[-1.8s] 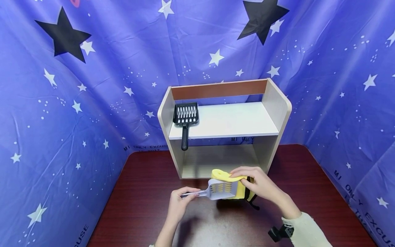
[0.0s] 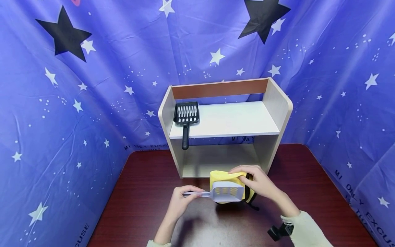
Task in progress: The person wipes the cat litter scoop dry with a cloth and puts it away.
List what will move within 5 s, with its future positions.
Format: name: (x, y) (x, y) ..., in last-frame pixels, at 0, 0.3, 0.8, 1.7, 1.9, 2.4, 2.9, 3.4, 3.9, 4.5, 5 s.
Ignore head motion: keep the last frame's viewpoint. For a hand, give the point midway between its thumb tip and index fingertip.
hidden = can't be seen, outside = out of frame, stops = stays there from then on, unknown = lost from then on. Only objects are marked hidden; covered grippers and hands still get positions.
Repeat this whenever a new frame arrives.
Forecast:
light purple litter scoop: (220, 193) (222, 194) (220, 194) (219, 193) (218, 192) (214, 189) (211, 186) (213, 186) (218, 188) stops
yellow cloth with black trim: (233, 184) (230, 184) (230, 184) (233, 186) (234, 186) (239, 188) (242, 188) (241, 185) (237, 181) (234, 182) (239, 184)
left hand: (205, 194) (205, 194) (205, 194) (203, 193) (202, 193) (198, 191) (195, 189) (197, 190) (201, 191) stops
right hand: (236, 176) (233, 178) (232, 180) (234, 180) (236, 180) (240, 180) (245, 179) (245, 175) (239, 173) (236, 175) (241, 176)

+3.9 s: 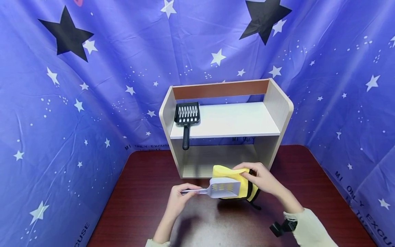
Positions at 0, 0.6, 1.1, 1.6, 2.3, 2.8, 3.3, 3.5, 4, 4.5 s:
light purple litter scoop: (218, 189) (220, 190) (218, 189) (216, 188) (211, 181) (207, 171) (213, 170) (214, 170) (216, 175) (216, 174)
yellow cloth with black trim: (238, 182) (234, 183) (240, 185) (245, 189) (246, 191) (241, 187) (237, 182) (239, 179) stops
left hand: (202, 191) (204, 192) (202, 191) (201, 190) (197, 187) (194, 182) (203, 185) (207, 188) (214, 192) (216, 192)
right hand: (240, 173) (237, 176) (241, 177) (249, 180) (256, 182) (252, 178) (247, 173) (247, 171) (245, 166) (241, 170)

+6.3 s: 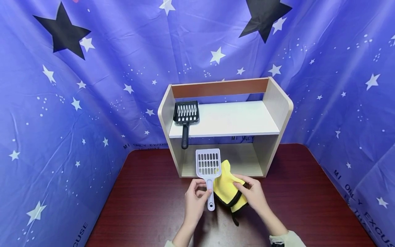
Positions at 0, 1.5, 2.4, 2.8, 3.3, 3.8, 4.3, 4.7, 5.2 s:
light purple litter scoop: (209, 170) (214, 171) (211, 168) (213, 168) (212, 164) (213, 144) (215, 116) (211, 111) (211, 114)
yellow cloth with black trim: (230, 187) (235, 175) (230, 187) (229, 195) (232, 192) (237, 193) (242, 196) (245, 197) (247, 198)
left hand: (212, 188) (216, 190) (214, 186) (215, 186) (213, 182) (214, 163) (215, 130) (213, 121) (212, 123)
right hand: (236, 180) (240, 168) (233, 178) (229, 183) (238, 185) (245, 186) (249, 188) (253, 189) (255, 190)

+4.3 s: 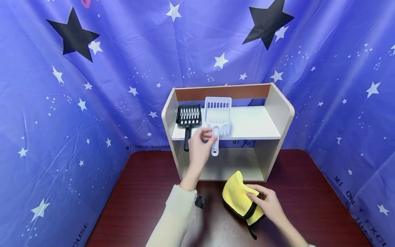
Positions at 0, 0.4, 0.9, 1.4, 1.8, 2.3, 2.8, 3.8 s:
yellow cloth with black trim: (243, 199) (245, 200) (248, 201) (248, 201) (249, 200) (254, 202) (263, 202) (270, 206)
left hand: (217, 133) (215, 124) (214, 126) (214, 124) (213, 123) (210, 125) (203, 140) (179, 162)
right hand: (249, 191) (254, 192) (256, 194) (256, 194) (257, 193) (263, 191) (277, 190) (292, 199)

